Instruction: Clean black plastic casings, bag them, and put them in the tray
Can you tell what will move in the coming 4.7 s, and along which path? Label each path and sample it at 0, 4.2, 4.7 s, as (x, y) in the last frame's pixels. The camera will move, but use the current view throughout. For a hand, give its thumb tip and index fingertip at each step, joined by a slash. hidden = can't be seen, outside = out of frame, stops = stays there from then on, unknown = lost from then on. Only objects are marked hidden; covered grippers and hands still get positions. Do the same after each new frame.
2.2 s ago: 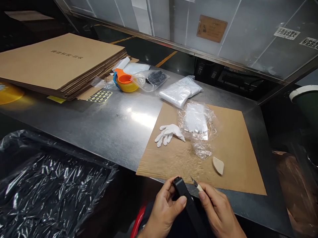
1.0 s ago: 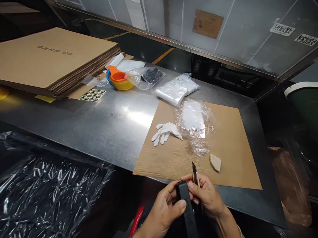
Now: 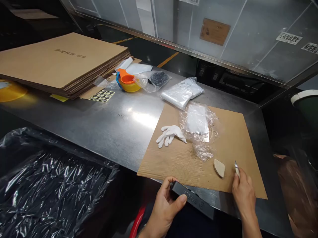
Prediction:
black plastic casing: (193, 200) (185, 172) (185, 170)
left hand: (185, 194)/(179, 183) (177, 182)/(178, 172) unknown
right hand: (235, 173)/(236, 167) (187, 155)/(185, 153) (196, 129)/(199, 130)

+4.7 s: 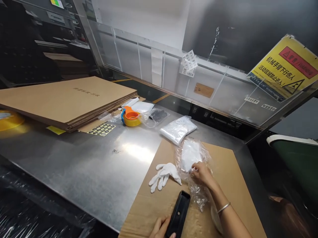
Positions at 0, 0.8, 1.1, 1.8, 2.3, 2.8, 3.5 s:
black plastic casing: (179, 224) (180, 217) (180, 217) (180, 217) (180, 217) outside (170, 226)
small clear plastic bag: (191, 157) (195, 158) (196, 161) (191, 188) (167, 185) (167, 202) (164, 221)
right hand: (192, 168)/(194, 169) (202, 169)/(201, 175) (214, 177)/(204, 179) (193, 201)/(199, 205) (185, 211)/(185, 210) outside (177, 234)/(174, 232)

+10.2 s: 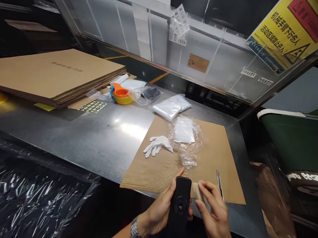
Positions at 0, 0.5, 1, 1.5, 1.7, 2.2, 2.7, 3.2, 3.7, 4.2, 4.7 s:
black plastic casing: (179, 206) (170, 217) (172, 210) (170, 200) (170, 201) (171, 196) (173, 192) (163, 182) (161, 181) (160, 182) (158, 182)
utility knife: (221, 190) (221, 190) (221, 190) (221, 190) (221, 190) (221, 190) (222, 192) (184, 219) (179, 225) (175, 231) (173, 231)
beige wedge sponge: (196, 192) (180, 203) (177, 208) (175, 215) (168, 218) (205, 175) stops
left hand: (176, 177)/(181, 171) (178, 184)/(195, 204) (174, 178)/(184, 176) (174, 174)/(182, 174) (169, 176)/(176, 185) (178, 187)/(173, 182) (168, 174)/(181, 181) (154, 166)/(170, 170) (150, 166)/(159, 157) (148, 167)/(157, 157) (146, 170)/(154, 158)
right hand: (198, 205)/(197, 188) (190, 206)/(184, 189) (176, 219)/(170, 201) (177, 227)/(173, 207) (173, 231)/(167, 219) (206, 176)/(209, 168) (221, 184)/(218, 189) (182, 219)/(177, 212) unknown

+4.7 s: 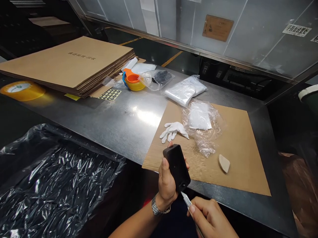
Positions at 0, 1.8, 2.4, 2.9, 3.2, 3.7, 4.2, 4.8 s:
black plastic casing: (177, 169) (167, 168) (173, 171) (173, 171) (175, 172) (180, 173) stops
utility knife: (194, 214) (195, 197) (207, 197) (207, 200) (209, 200) (210, 199) (208, 199) (205, 200)
left hand: (165, 156)/(171, 144) (151, 166)/(155, 149) (161, 156)/(176, 154) (160, 158)/(169, 146) (163, 158)/(170, 147) (172, 154)/(180, 149) (175, 155)/(181, 150) (174, 158)/(178, 149)
right hand: (187, 205)/(193, 225) (204, 206)/(193, 193) (204, 202)/(198, 186) (200, 203)/(197, 187) (204, 202)/(199, 187) (205, 199)/(202, 197) (206, 201)/(202, 197) (200, 198)/(201, 208)

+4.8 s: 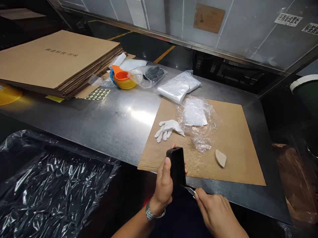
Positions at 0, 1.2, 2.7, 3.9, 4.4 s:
black plastic casing: (176, 172) (184, 178) (191, 191) (193, 196) (190, 195)
utility knife: (201, 198) (217, 170) stops
left hand: (169, 157)/(173, 147) (178, 157)/(188, 161) (193, 167)/(200, 180) (199, 177)/(204, 191) (194, 171)/(205, 189)
right hand: (197, 195)/(199, 204) (188, 192)/(196, 200) (202, 177)/(203, 180) (209, 186)/(201, 181) (212, 182)/(203, 180)

